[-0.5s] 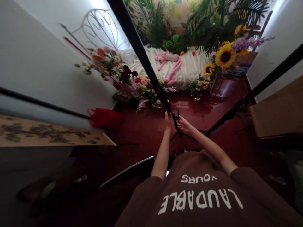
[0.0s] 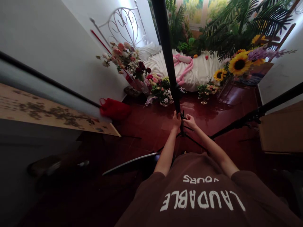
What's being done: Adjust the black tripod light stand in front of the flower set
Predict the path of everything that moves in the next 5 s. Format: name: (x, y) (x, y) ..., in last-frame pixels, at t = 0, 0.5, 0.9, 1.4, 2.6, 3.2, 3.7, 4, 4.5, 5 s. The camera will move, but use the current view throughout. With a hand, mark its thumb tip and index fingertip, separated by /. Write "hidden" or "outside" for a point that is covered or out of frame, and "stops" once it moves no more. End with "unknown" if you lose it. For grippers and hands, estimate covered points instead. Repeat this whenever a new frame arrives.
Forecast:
black tripod light stand: (265, 109) (265, 109) (265, 109) (265, 109) (265, 109) (265, 109) (265, 109) (273, 102) (271, 102) (268, 102)
left hand: (179, 112)/(179, 112) (181, 112)/(179, 111) (180, 112)/(179, 110) (180, 113)/(178, 109) (181, 112)/(179, 110) (183, 122)/(181, 120) (223, 126)/(223, 122) (242, 125)/(242, 117) (240, 125)/(240, 118) (243, 122)/(243, 117)
right hand: (183, 120)/(187, 120) (168, 94)/(171, 90) (170, 104)/(174, 103) (172, 109)/(176, 106) (184, 117)/(186, 120) (209, 132)/(208, 132) (241, 140)/(239, 140) (251, 126)/(248, 124) (248, 127)/(248, 124) (247, 129)/(248, 124)

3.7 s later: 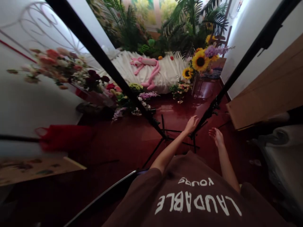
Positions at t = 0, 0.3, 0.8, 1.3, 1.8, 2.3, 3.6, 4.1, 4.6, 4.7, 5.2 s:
left hand: (198, 119)/(197, 116) (211, 114)/(210, 107) (210, 115)/(209, 109) (211, 112)/(210, 107) (219, 101)/(218, 98) (226, 91)/(225, 89) (166, 126)/(167, 130) (154, 117)/(152, 117) stops
right hand: (214, 128)/(213, 128) (218, 113)/(216, 112) (216, 115)/(216, 112) (216, 117)/(215, 112) (216, 117)/(215, 113) (216, 109)/(216, 112) (216, 118)/(216, 117) (197, 129)/(197, 127) (160, 121)/(158, 124) (159, 121)/(157, 122) (158, 124)/(158, 123)

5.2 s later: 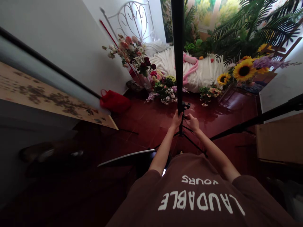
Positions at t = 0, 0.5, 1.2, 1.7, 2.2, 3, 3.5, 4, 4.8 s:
black tripod light stand: (267, 115) (267, 115) (267, 115) (267, 115) (267, 115) (267, 115) (277, 108) (272, 108) (275, 109)
left hand: (182, 112)/(181, 110) (183, 110)/(180, 108) (183, 93)/(181, 90) (182, 96)/(181, 92) (182, 96)/(181, 92) (210, 131)/(212, 127) (248, 127)/(248, 121) (244, 127)/(244, 125) (244, 127)/(245, 122)

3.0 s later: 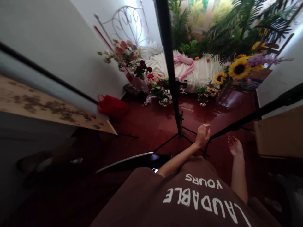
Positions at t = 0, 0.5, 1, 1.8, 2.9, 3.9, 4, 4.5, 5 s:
black tripod light stand: (263, 111) (278, 106) (274, 107) (277, 108) (272, 111) (268, 110) (268, 109) (266, 114) (266, 114)
left hand: (209, 131)/(211, 126) (246, 126)/(247, 120) (243, 126)/(243, 123) (243, 126)/(244, 121) (241, 129)/(243, 121) (244, 129)/(243, 121) (244, 129)/(243, 121) unknown
right hand: (234, 140)/(234, 138) (254, 133)/(250, 131) (248, 128)/(244, 132) (243, 129)/(261, 116) (246, 117)/(254, 111) (249, 128)/(249, 125) (249, 127)/(248, 126) (232, 138)/(232, 138) (212, 135)/(211, 134)

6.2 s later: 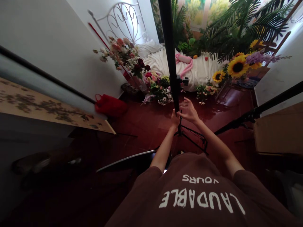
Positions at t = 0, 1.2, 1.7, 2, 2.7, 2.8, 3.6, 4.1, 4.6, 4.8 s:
black tripod light stand: (263, 108) (263, 108) (263, 108) (263, 108) (263, 108) (263, 108) (263, 105) (262, 105) (264, 103) (267, 102)
left hand: (178, 111)/(178, 110) (179, 112)/(178, 108) (179, 112)/(177, 109) (179, 111)/(178, 110) (185, 125)/(183, 123) (191, 128)/(189, 126) (240, 124)/(240, 117) (240, 124)/(240, 118) (242, 122)/(241, 118) (245, 120)/(244, 116)
right hand: (177, 112)/(182, 99) (176, 109)/(178, 107) (184, 114)/(183, 115) unknown

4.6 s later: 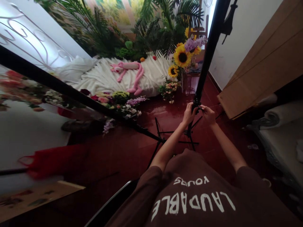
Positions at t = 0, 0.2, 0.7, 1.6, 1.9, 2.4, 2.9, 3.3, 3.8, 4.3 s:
black tripod light stand: (201, 84) (201, 83) (202, 78) (203, 78) (201, 83) (203, 89) stops
black tripod light stand: (97, 107) (97, 107) (97, 107) (97, 107) (97, 107) (97, 107) (105, 105) (107, 106) (110, 106) (112, 106)
left hand: (197, 107)/(196, 104) (198, 104)/(197, 101) (203, 88)/(202, 84) (203, 89)/(203, 84) (193, 108)/(193, 103) (136, 131)/(133, 131) (136, 127)/(137, 126) (136, 126)/(137, 125) (136, 127)/(136, 125) (131, 120)/(129, 120)
right hand: (201, 110)/(200, 108) (201, 111)/(201, 110) (201, 108)/(203, 108) (200, 108)/(201, 107) (203, 109)/(201, 107) (193, 126)/(192, 125) (158, 131)/(156, 136) unknown

